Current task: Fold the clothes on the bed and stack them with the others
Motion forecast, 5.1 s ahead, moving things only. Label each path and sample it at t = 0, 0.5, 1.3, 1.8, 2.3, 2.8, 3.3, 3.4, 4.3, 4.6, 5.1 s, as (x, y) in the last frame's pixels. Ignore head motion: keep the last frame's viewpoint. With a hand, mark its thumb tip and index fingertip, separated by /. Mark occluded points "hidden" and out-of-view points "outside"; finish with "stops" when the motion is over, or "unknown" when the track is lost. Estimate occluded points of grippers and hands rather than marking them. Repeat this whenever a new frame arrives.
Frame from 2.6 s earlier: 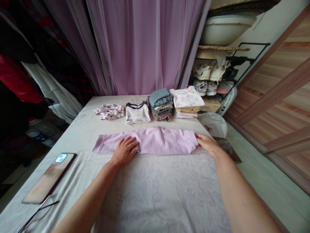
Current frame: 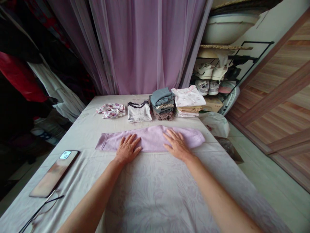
left hand: (141, 148)/(140, 139) (138, 152)/(138, 150) (130, 150)/(131, 150) (108, 150)/(108, 151) (106, 151)/(107, 152) (136, 148)/(137, 141) (141, 149)/(140, 138) (143, 149)/(140, 138) (152, 149)/(150, 139) stops
right hand: (165, 144)/(163, 134) (159, 149)/(156, 149) (160, 151)/(157, 151) (160, 151)/(158, 152) (161, 152)/(160, 154) (166, 147)/(163, 143) (180, 143)/(176, 138) (185, 143)/(181, 138) (161, 135)/(160, 133) (163, 134)/(160, 136) (162, 130)/(160, 128)

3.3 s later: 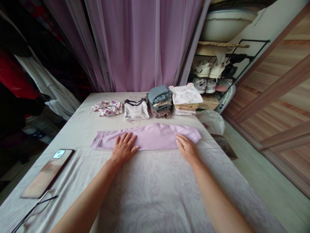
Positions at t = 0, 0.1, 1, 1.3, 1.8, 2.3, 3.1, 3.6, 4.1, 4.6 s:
left hand: (138, 146)/(137, 136) (140, 147)/(137, 136) (149, 147)/(148, 137) (150, 147)/(148, 137) (150, 147)/(147, 137) (150, 147)/(147, 137) (149, 147)/(147, 137) (150, 147)/(148, 137) (150, 147)/(145, 135) unknown
right hand: (177, 141)/(173, 135) (182, 140)/(178, 136) (158, 132)/(157, 131) (160, 132)/(158, 133) (160, 128)/(158, 126) (155, 125)/(157, 125) (156, 127)/(155, 126) (157, 121)/(155, 118) (154, 131)/(154, 123) (164, 128)/(162, 124)

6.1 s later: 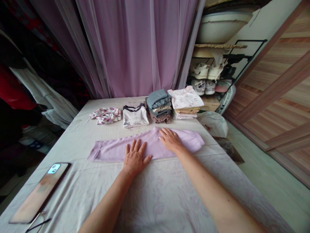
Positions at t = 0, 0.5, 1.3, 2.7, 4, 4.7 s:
left hand: (151, 155)/(145, 142) (138, 148)/(140, 142) (108, 145)/(108, 142) (112, 151)/(120, 141) (161, 160)/(163, 154) (157, 150)/(159, 148)
right hand: (160, 137)/(159, 131) (179, 131)/(176, 127) (182, 133)/(180, 132) (186, 132)/(187, 135) (190, 133)/(191, 132) (169, 135)/(166, 129)

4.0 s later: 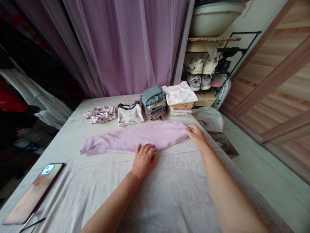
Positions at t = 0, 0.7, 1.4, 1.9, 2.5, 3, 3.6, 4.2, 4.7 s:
left hand: (156, 157)/(157, 151) (151, 148)/(153, 145) (108, 145)/(108, 140) (93, 145)/(88, 150) (88, 145)/(88, 141) (86, 147)/(86, 145) (83, 148)/(86, 146) (104, 142)/(107, 137) (115, 144)/(110, 135)
right hand: (184, 129)/(186, 128) (163, 132)/(160, 127) (165, 137)/(163, 130) (149, 154)/(147, 153) (151, 155)/(150, 157) (151, 153)/(150, 155) (152, 154)/(152, 157) (150, 150)/(149, 153) (137, 141)/(136, 133)

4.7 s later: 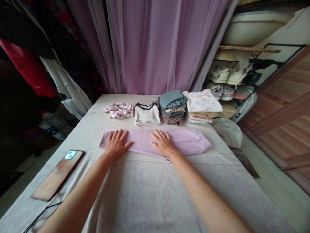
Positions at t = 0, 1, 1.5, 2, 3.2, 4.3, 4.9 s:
lilac ribbed pants: (156, 142) (156, 142) (159, 143) (159, 141) (171, 142) stops
left hand: (131, 141)/(126, 131) (117, 142)/(114, 134) (108, 140)/(103, 136) (107, 141)/(105, 142) (164, 144)/(164, 140) (135, 151)/(139, 145) (150, 143)/(151, 137)
right hand: (152, 142)/(152, 134) (176, 140)/(175, 134) (152, 161)/(150, 150) (154, 161)/(150, 152) (179, 146)/(174, 145) (165, 140)/(165, 136) (165, 141)/(166, 145)

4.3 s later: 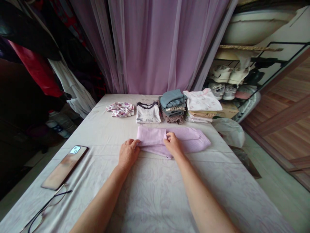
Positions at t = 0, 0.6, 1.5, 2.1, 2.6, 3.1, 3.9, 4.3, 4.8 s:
left hand: (136, 147)/(140, 142) (150, 140)/(151, 134) (154, 139)/(153, 130) (140, 138)/(139, 132) (128, 139)/(129, 134) unknown
right hand: (165, 138)/(165, 133) (165, 139)/(166, 142) (156, 140)/(156, 133) (164, 135)/(166, 137) (153, 128)/(153, 127) (133, 123)/(135, 119) (157, 136)/(161, 127) (154, 135)/(153, 127) (144, 137)/(142, 129)

